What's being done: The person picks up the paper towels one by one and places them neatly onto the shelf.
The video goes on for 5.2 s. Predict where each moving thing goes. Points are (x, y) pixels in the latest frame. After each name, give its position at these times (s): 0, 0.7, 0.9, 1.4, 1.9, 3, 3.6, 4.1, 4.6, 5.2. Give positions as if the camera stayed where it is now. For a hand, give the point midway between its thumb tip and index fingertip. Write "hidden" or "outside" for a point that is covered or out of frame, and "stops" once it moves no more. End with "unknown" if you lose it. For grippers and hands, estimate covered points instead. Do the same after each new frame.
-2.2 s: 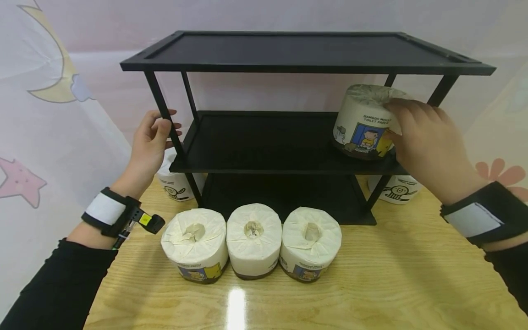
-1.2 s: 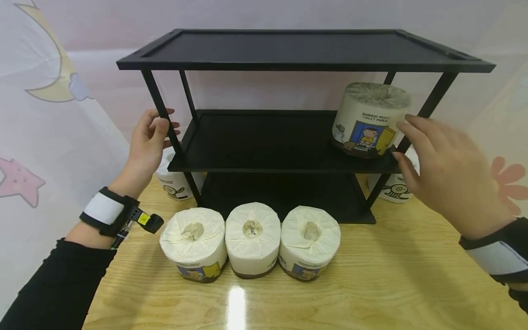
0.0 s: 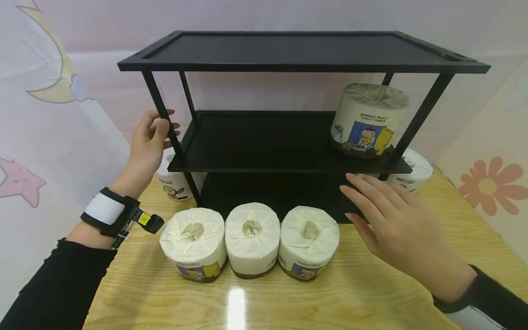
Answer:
cream wrapped paper roll with cartoon label: (308, 242) (308, 242) (308, 242) (308, 242) (308, 242) (308, 243) (311, 238) (317, 228) (319, 219) (326, 209)
right hand: (353, 200) (329, 219) (326, 224) (314, 236) (306, 251) (309, 260) (313, 260) (320, 249) (324, 242) (333, 233)

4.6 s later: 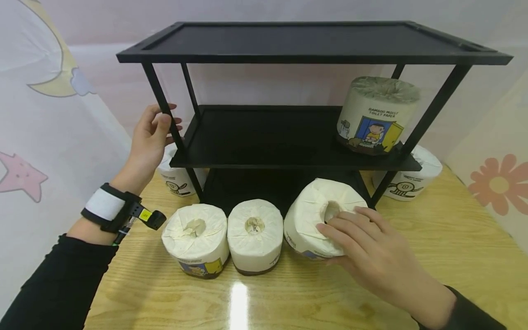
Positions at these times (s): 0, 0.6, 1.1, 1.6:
cream wrapped paper roll with cartoon label: (324, 219) (332, 209) (338, 205) hidden
right hand: (329, 242) (339, 233) (348, 232) unknown

